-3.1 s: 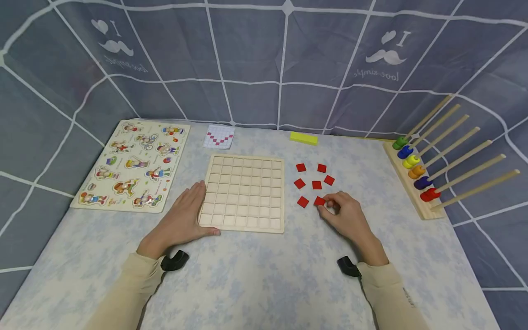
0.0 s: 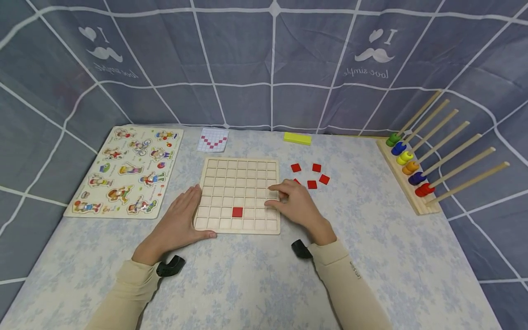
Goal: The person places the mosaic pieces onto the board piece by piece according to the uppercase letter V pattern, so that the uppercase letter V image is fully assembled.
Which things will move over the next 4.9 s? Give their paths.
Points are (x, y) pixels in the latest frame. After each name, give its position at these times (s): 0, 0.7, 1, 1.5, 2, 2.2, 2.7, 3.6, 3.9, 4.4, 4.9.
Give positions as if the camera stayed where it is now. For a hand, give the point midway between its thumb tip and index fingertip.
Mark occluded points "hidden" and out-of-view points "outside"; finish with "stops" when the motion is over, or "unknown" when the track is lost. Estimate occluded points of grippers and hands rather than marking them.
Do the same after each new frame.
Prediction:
red square mosaic tile: (298, 202) (298, 202) (298, 202) (299, 201) (299, 201) (299, 200) (293, 198) (253, 198) (240, 197) (229, 199) (227, 200)
right hand: (265, 198) (297, 203) (297, 207) (298, 206) (299, 204) (298, 204) (293, 202) (252, 200) (238, 201) (229, 202) (226, 202)

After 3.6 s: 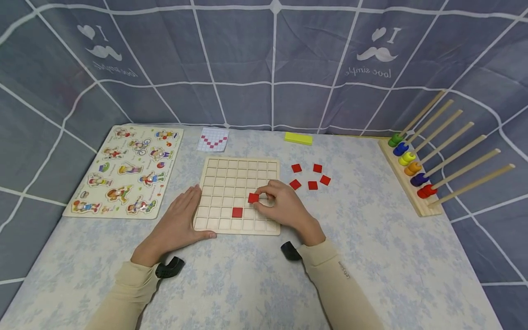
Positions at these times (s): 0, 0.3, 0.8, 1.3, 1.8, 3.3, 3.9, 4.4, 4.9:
red square mosaic tile: (253, 198) (240, 198) (229, 199) stops
right hand: (252, 201) (238, 201) (229, 202) (226, 202) (225, 202) (293, 179) (327, 180) stops

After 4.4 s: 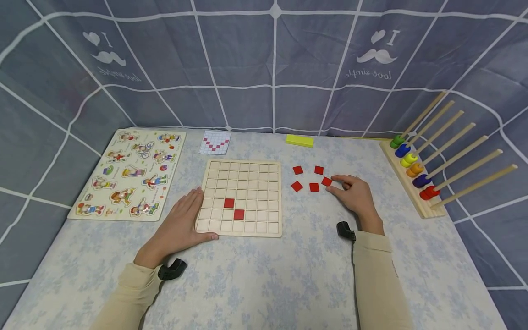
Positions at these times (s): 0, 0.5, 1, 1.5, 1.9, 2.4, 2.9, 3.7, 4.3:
red square mosaic tile: (327, 182) (326, 181) (328, 180) (321, 176) (305, 174) (270, 174) (230, 187) (220, 192) (219, 193)
right hand: (327, 183) (328, 184) (329, 183) (321, 179) (305, 178) (269, 177) (230, 188) (219, 193) (218, 193)

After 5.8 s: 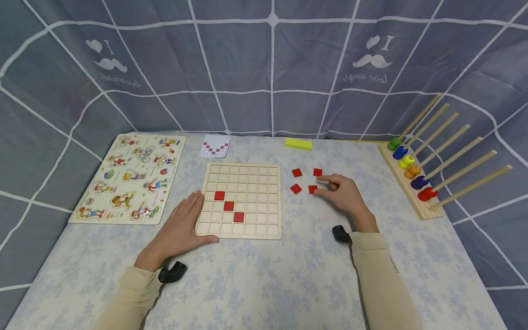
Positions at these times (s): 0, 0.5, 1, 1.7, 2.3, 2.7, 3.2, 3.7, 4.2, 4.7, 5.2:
red square mosaic tile: (313, 189) (313, 189) (313, 189) (314, 189) (312, 186) (295, 182) (258, 179) (221, 182) (212, 186) stops
right hand: (312, 186) (313, 190) (313, 190) (314, 192) (313, 189) (295, 186) (256, 182) (220, 184) (211, 187) stops

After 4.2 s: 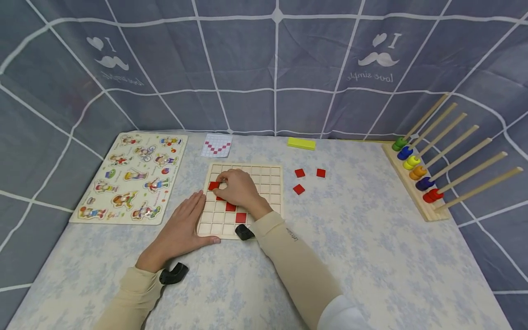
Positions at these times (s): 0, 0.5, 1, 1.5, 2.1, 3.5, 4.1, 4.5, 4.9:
right hand: (213, 187) (213, 186) (212, 185) (210, 183) (281, 174) (298, 189) stops

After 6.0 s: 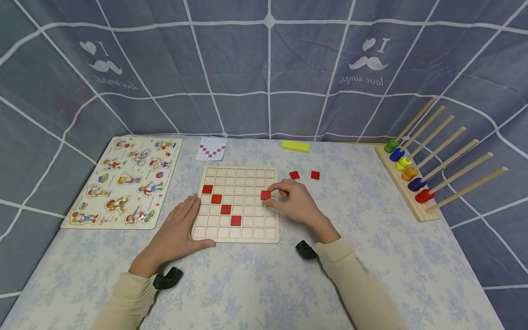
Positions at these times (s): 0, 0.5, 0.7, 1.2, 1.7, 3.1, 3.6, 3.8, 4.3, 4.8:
red square mosaic tile: (266, 195) (249, 206) (249, 208) stops
right hand: (264, 198) (248, 208) (247, 209) (246, 211) (246, 211) (245, 209) (308, 170) (318, 172) (316, 174) (315, 175)

